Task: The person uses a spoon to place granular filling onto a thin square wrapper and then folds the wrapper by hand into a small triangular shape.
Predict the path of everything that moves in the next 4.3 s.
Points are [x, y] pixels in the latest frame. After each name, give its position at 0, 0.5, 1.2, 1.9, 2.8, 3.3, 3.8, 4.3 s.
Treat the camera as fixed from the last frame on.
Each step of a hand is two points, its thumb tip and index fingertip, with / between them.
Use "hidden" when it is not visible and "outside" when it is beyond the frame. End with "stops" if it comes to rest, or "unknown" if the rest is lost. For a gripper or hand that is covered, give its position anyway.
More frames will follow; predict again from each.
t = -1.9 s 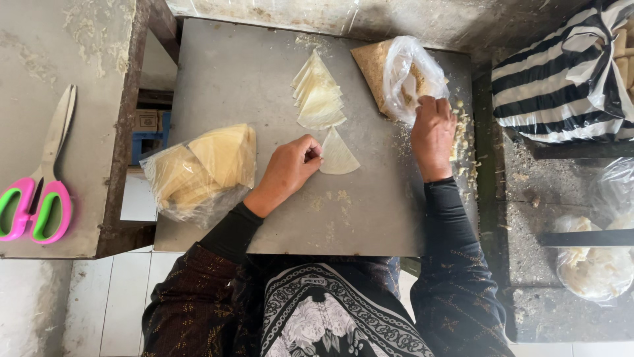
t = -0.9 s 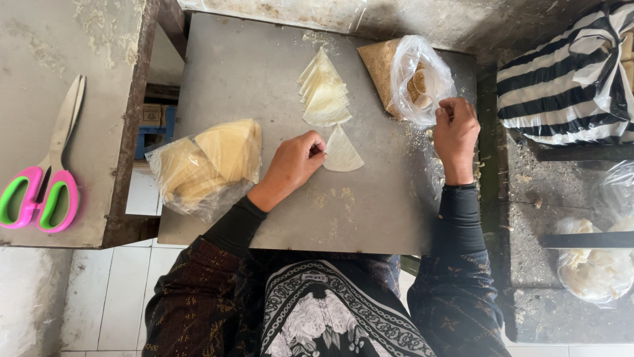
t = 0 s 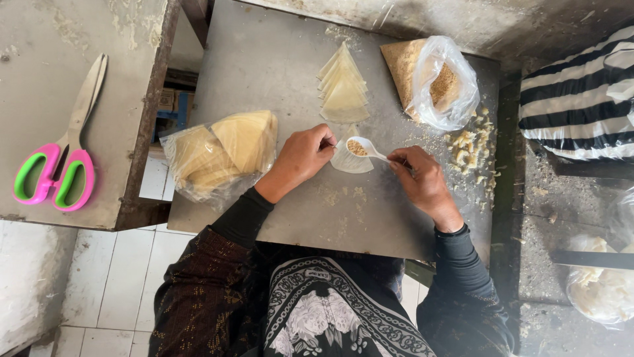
white plastic spoon: [371, 152] [366, 157] [463, 117] [441, 116] stops
left hand: [334, 150]/[330, 144] [334, 148]/[330, 143] [338, 151]/[336, 145] [342, 156]/[339, 149] [341, 161]/[342, 153] [342, 172]/[345, 156] [346, 150]/[343, 144] [345, 158]/[343, 149]
right hand: [393, 164]/[393, 155] [390, 169]/[389, 162] [473, 136]/[475, 134] [373, 171]/[368, 160] [355, 167]/[354, 158] [357, 168]/[354, 158] [357, 155]/[356, 146] [354, 160]/[354, 151]

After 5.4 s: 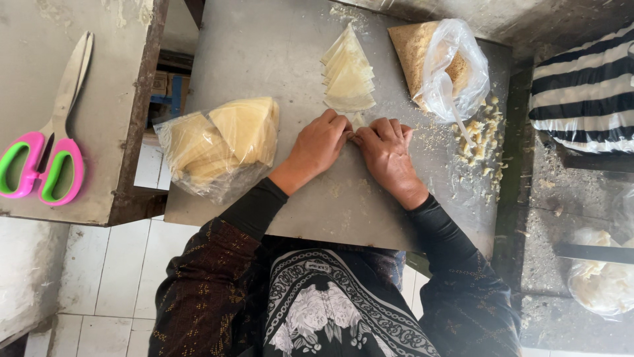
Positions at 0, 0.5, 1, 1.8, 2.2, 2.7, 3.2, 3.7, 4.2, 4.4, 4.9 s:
thin pale triangular wrapper: [354, 132] [354, 129] [354, 129] [353, 127] [354, 127] [609, 77] outside hidden hidden hidden hidden
thin pale triangular wrapper: hidden hidden hidden hidden hidden hidden hidden [345, 79] [374, 68] [393, 64] [353, 121]
left hand: [349, 134]/[344, 131] [351, 130]/[346, 126] [347, 133]/[345, 129] [346, 130]/[344, 122] [348, 129]/[345, 124] [330, 110]/[324, 94] [325, 108]/[320, 99] [324, 101]/[323, 93] [325, 102]/[326, 89] [326, 104]/[326, 89] [336, 113]/[335, 109]
right hand: [357, 141]/[358, 133] [359, 137]/[360, 130] [360, 137]/[361, 129] [375, 136]/[358, 109] [356, 133]/[358, 119] [611, 98]/[614, 86] outside [346, 106]/[347, 97] [390, 71]/[388, 70] [405, 65]/[405, 63] [358, 148]/[353, 139]

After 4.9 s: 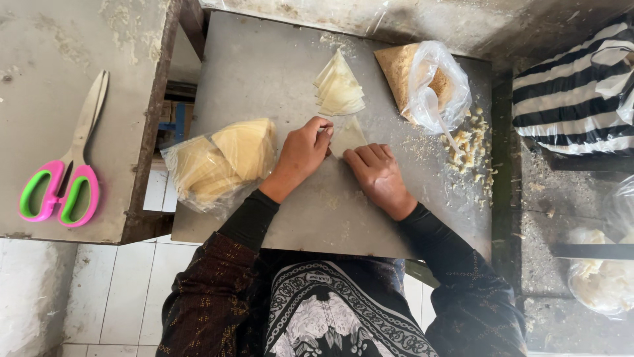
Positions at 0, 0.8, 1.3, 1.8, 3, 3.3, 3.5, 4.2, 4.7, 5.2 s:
white plastic spoon: [439, 118] [439, 114] [437, 104] [453, 110] [365, 149] [369, 147] [376, 144] [437, 111] [443, 114] [443, 114]
thin pale triangular wrapper: [347, 139] [355, 146] [355, 147] [353, 148] [349, 149] [350, 151] [349, 151] [350, 148] [350, 147] [348, 143]
left hand: [331, 132]/[329, 130] [335, 148]/[331, 143] [336, 150]/[331, 144] [333, 150]/[330, 144] [328, 148]/[325, 143] [329, 148]/[326, 142] [330, 147]/[328, 142] [335, 143]/[333, 139] [339, 151]/[336, 142] [338, 151]/[338, 142]
right hand: [353, 164]/[348, 155] [443, 126]/[453, 119] [446, 117]/[448, 111] [466, 120]/[467, 115] [388, 160]/[388, 153] [391, 158]/[391, 153] [400, 155]/[398, 150] [435, 126]/[440, 113] [369, 161]/[367, 153] [369, 157]/[360, 150]

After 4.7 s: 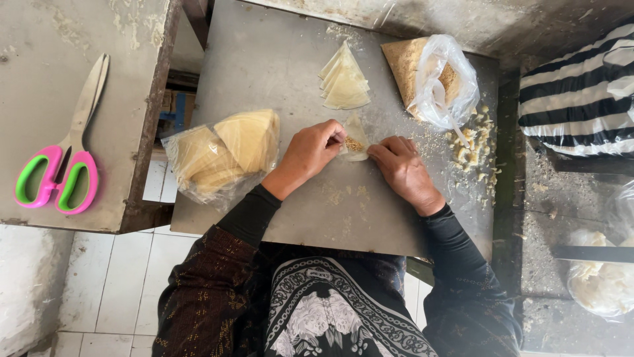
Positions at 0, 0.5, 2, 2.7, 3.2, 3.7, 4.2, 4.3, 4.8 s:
right hand: [373, 157]/[371, 148] [373, 153]/[365, 145] [355, 161]/[357, 147] [360, 152]/[357, 142] [354, 156]/[354, 147] [355, 152]/[355, 145] [353, 148]/[355, 142] [353, 146]/[354, 139] [353, 142]/[353, 133]

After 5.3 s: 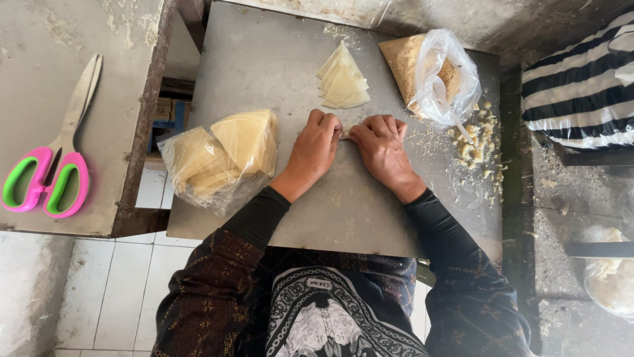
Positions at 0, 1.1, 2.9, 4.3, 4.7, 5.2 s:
thin pale triangular wrapper: hidden hidden hidden [343, 78] [366, 71] [362, 105]
left hand: [340, 133]/[336, 129] [338, 134]/[336, 125] [330, 99]/[323, 96] [333, 97]/[325, 92] stops
right hand: [353, 138]/[352, 130] [364, 138]/[350, 116] outside [355, 92]/[356, 86] [383, 59]/[380, 54] [375, 118]/[371, 112]

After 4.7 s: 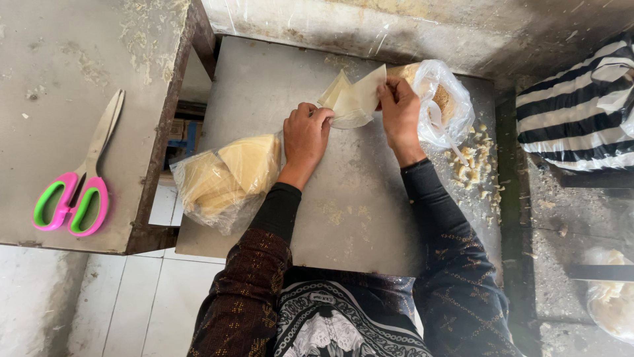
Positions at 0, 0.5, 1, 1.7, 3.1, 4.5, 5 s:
white plastic spoon: [444, 129] [444, 129] [444, 129] [444, 128] [406, 148] [372, 171] [447, 134]
thin pale triangular wrapper: [365, 96] [360, 129] [354, 168] [359, 176] [352, 178] stops
left hand: [330, 120]/[331, 116] [331, 119]/[329, 116] [339, 170]/[324, 172] [342, 180]/[332, 173] [333, 176]/[328, 170] [335, 176]/[330, 170] [340, 174]/[333, 168]
right hand: [381, 86]/[378, 81] [373, 142]/[368, 136] [361, 195]/[352, 176] [447, 147]/[456, 139] [434, 164]/[430, 156] [402, 181]/[399, 175] [469, 159]/[466, 155]

